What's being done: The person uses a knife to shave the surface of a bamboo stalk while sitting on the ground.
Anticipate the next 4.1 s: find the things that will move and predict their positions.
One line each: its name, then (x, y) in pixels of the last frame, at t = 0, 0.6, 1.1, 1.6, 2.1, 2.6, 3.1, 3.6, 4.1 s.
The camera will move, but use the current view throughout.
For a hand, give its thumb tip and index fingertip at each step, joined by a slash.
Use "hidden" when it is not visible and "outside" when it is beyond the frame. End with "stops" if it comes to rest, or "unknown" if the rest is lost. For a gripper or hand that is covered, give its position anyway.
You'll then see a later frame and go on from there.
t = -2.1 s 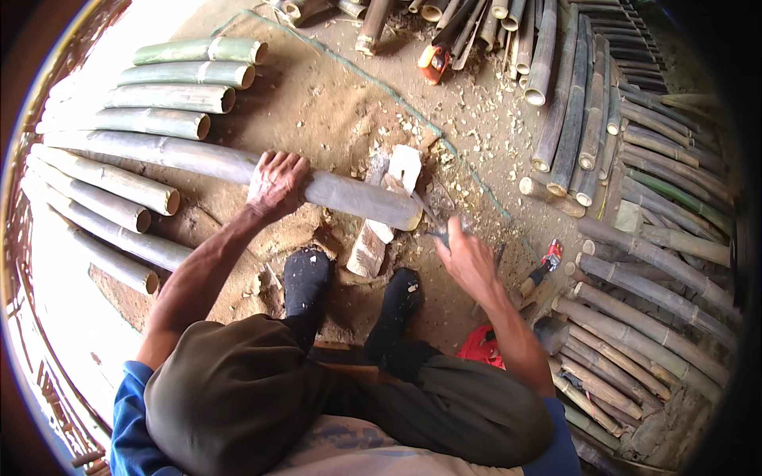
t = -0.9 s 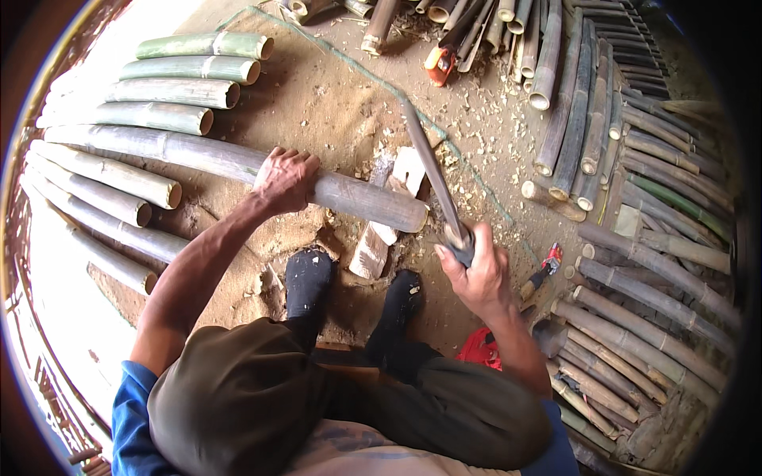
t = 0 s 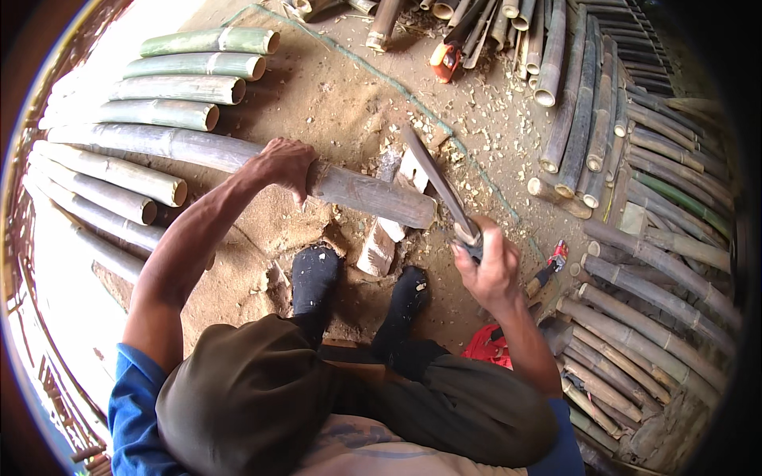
long gray bamboo stalk: (226, 154) (242, 149) (235, 153) (232, 154) (236, 153) (235, 153) (234, 150) (244, 160) (346, 186)
knife with dark wrapped handle: (450, 200) (451, 207) (437, 182) (452, 180) (468, 184) (448, 210) (459, 216) (492, 233) (505, 245)
left hand: (298, 207)/(304, 178) (313, 180)/(321, 162) (320, 177)/(316, 171) (318, 168)/(313, 160) (300, 190)/(312, 157) (303, 175)/(309, 162) (308, 181)/(316, 167) (215, 177)/(237, 132) (327, 188)/(336, 173)
right hand: (451, 230)/(468, 222) (468, 227)/(482, 221) (455, 228)/(472, 218) (462, 233)/(477, 219) (461, 250)/(481, 233) (455, 248)/(468, 234) (475, 254)/(487, 244) (469, 266)/(471, 254) (490, 269)/(483, 261)

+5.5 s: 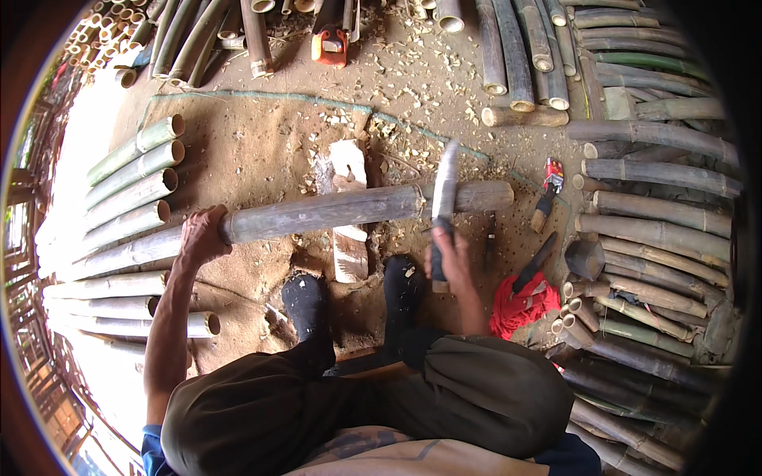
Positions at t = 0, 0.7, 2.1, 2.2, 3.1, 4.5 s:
long gray bamboo stalk: (280, 219) (280, 219) (278, 216) (277, 218) (277, 219) (301, 212)
knife with dark wrapped handle: (443, 207) (440, 212) (439, 216) (420, 215) (454, 210) (435, 212)
left hand: (227, 244)/(226, 218) (225, 247)/(223, 220) (225, 245)/(224, 218) (225, 245)/(223, 218) (224, 241)/(222, 216) (268, 225)/(262, 203)
right hand: (438, 226)/(433, 235) (432, 225)/(425, 235) (442, 221)/(428, 231) (428, 224)/(416, 236) (437, 220)/(427, 232) (428, 236)/(422, 247)

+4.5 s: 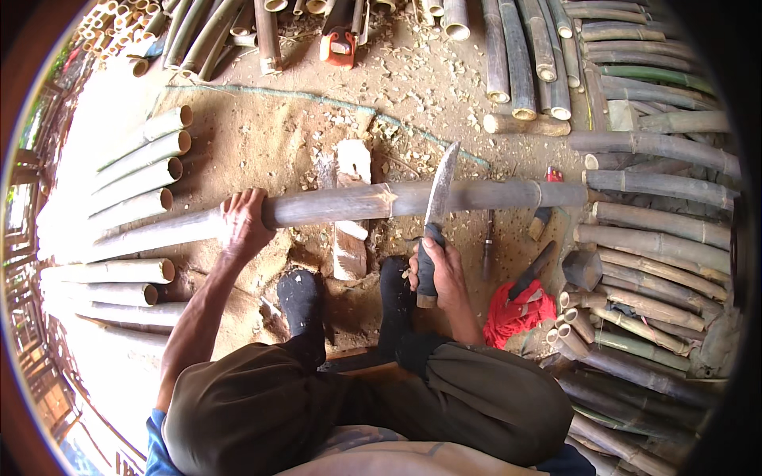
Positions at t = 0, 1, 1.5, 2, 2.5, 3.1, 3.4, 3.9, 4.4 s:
knife with dark wrapped handle: (435, 214) (454, 202) (402, 208) (439, 205) (405, 211) (452, 212) (435, 204) (438, 208) (402, 208)
left hand: (270, 218)/(266, 196) (215, 235)/(215, 214) (213, 231)/(213, 212) (213, 230)/(213, 213) (213, 233)/(214, 213) (214, 233)/(214, 214) (214, 236)/(214, 215) stops
right hand: (427, 238)/(420, 248) (434, 213)/(423, 220) (402, 224)/(400, 229) (421, 219)/(416, 230) (402, 229)/(400, 238) (417, 222)/(408, 232) (429, 216)/(415, 225) (418, 217)/(410, 228) (397, 224)/(390, 229)

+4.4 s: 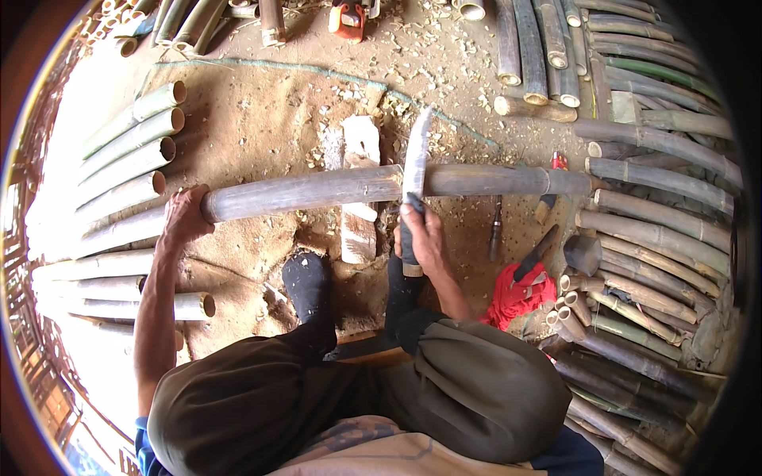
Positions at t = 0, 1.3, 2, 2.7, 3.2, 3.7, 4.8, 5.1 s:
long gray bamboo stalk: (310, 190) (309, 191) (230, 199) (254, 215) (304, 190) (307, 186) (323, 182) (329, 177)
knife with dark wrapped handle: (413, 187) (453, 188) (509, 175) (547, 199) (470, 180) (443, 171) (477, 165) (513, 167)
left hand: (208, 225)/(208, 200) (206, 215)/(206, 195) (302, 202)/(303, 181) (215, 240)/(211, 223) (235, 241)/(227, 207) (245, 230)/(233, 207) (253, 215)/(249, 192) (257, 212)/(253, 191)
right hand: (409, 203)/(401, 209) (435, 198)/(423, 210) (480, 187)/(487, 185) (515, 223)/(528, 214) (464, 203)/(478, 203) (463, 192)/(475, 190) (475, 181)/(486, 183) (481, 184)/(490, 187)

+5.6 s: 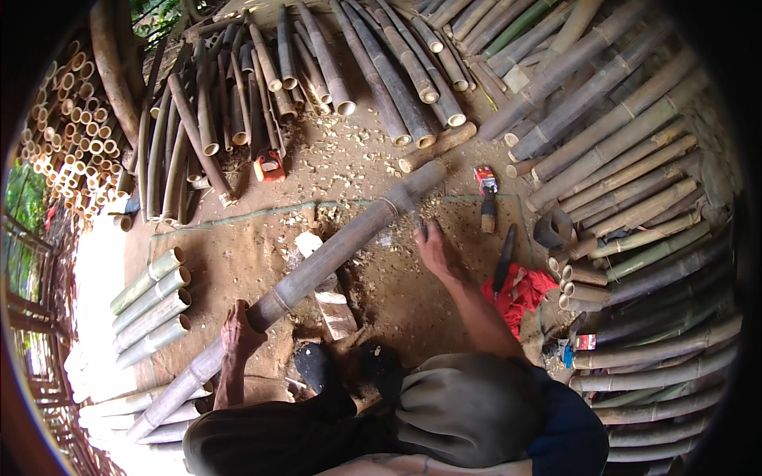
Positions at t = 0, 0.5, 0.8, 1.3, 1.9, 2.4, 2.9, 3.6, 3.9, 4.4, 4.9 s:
long gray bamboo stalk: (298, 284) (287, 285) (300, 278) (287, 289) (294, 296) (289, 301) (296, 295) (288, 303) (293, 302) (285, 303) (280, 301)
knife with dark wrapped handle: (414, 214) (393, 217) (421, 202) (387, 210) (387, 222) (385, 221) (416, 228) (391, 230) (380, 240) (387, 229) (385, 230)
left hand: (257, 335)/(243, 314) (257, 330)/(242, 313) (261, 331)/(248, 312) (254, 328)/(244, 317) (258, 330)/(244, 316) (259, 337)/(244, 321) (266, 337)/(253, 319) (271, 346)/(262, 324) (274, 346)/(260, 318) (265, 335)/(255, 321) (265, 340)/(253, 321)
right hand: (405, 234)/(415, 235) (394, 236)/(403, 235) (397, 227)/(408, 225) (391, 226)/(403, 221) (391, 230)/(403, 226) (395, 228)/(408, 222) (410, 243)/(420, 241) (400, 241)/(411, 238) (396, 241)/(407, 237) (395, 239)/(407, 237) (393, 245)/(404, 239)

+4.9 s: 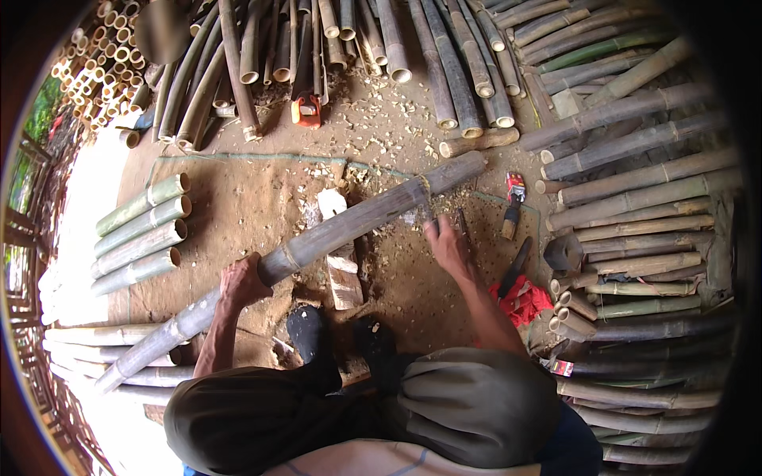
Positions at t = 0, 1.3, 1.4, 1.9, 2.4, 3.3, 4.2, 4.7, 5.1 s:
long gray bamboo stalk: (298, 252) (295, 242) (295, 240) (293, 241) (288, 240) (353, 210) (340, 210) (341, 208) (331, 207)
knife with dark wrapped handle: (426, 209) (412, 207) (431, 193) (420, 227) (379, 194) (431, 198) (417, 163) (434, 151) (415, 158)
left hand: (271, 289)/(263, 267) (267, 279)/(261, 252) (267, 280)/(261, 254) (231, 299)/(223, 254) (185, 326)/(176, 308) (315, 265)/(300, 238) (292, 276)/(276, 256) (293, 276)/(279, 249) (287, 270)/(272, 242)
right hand: (430, 227)/(441, 224) (431, 212)/(441, 212) (430, 210)/(441, 208) (410, 227)/(415, 227) (370, 228)/(367, 220) (431, 209)/(425, 220) (437, 175)/(445, 173) (439, 170)/(445, 174) (430, 171)/(439, 165)

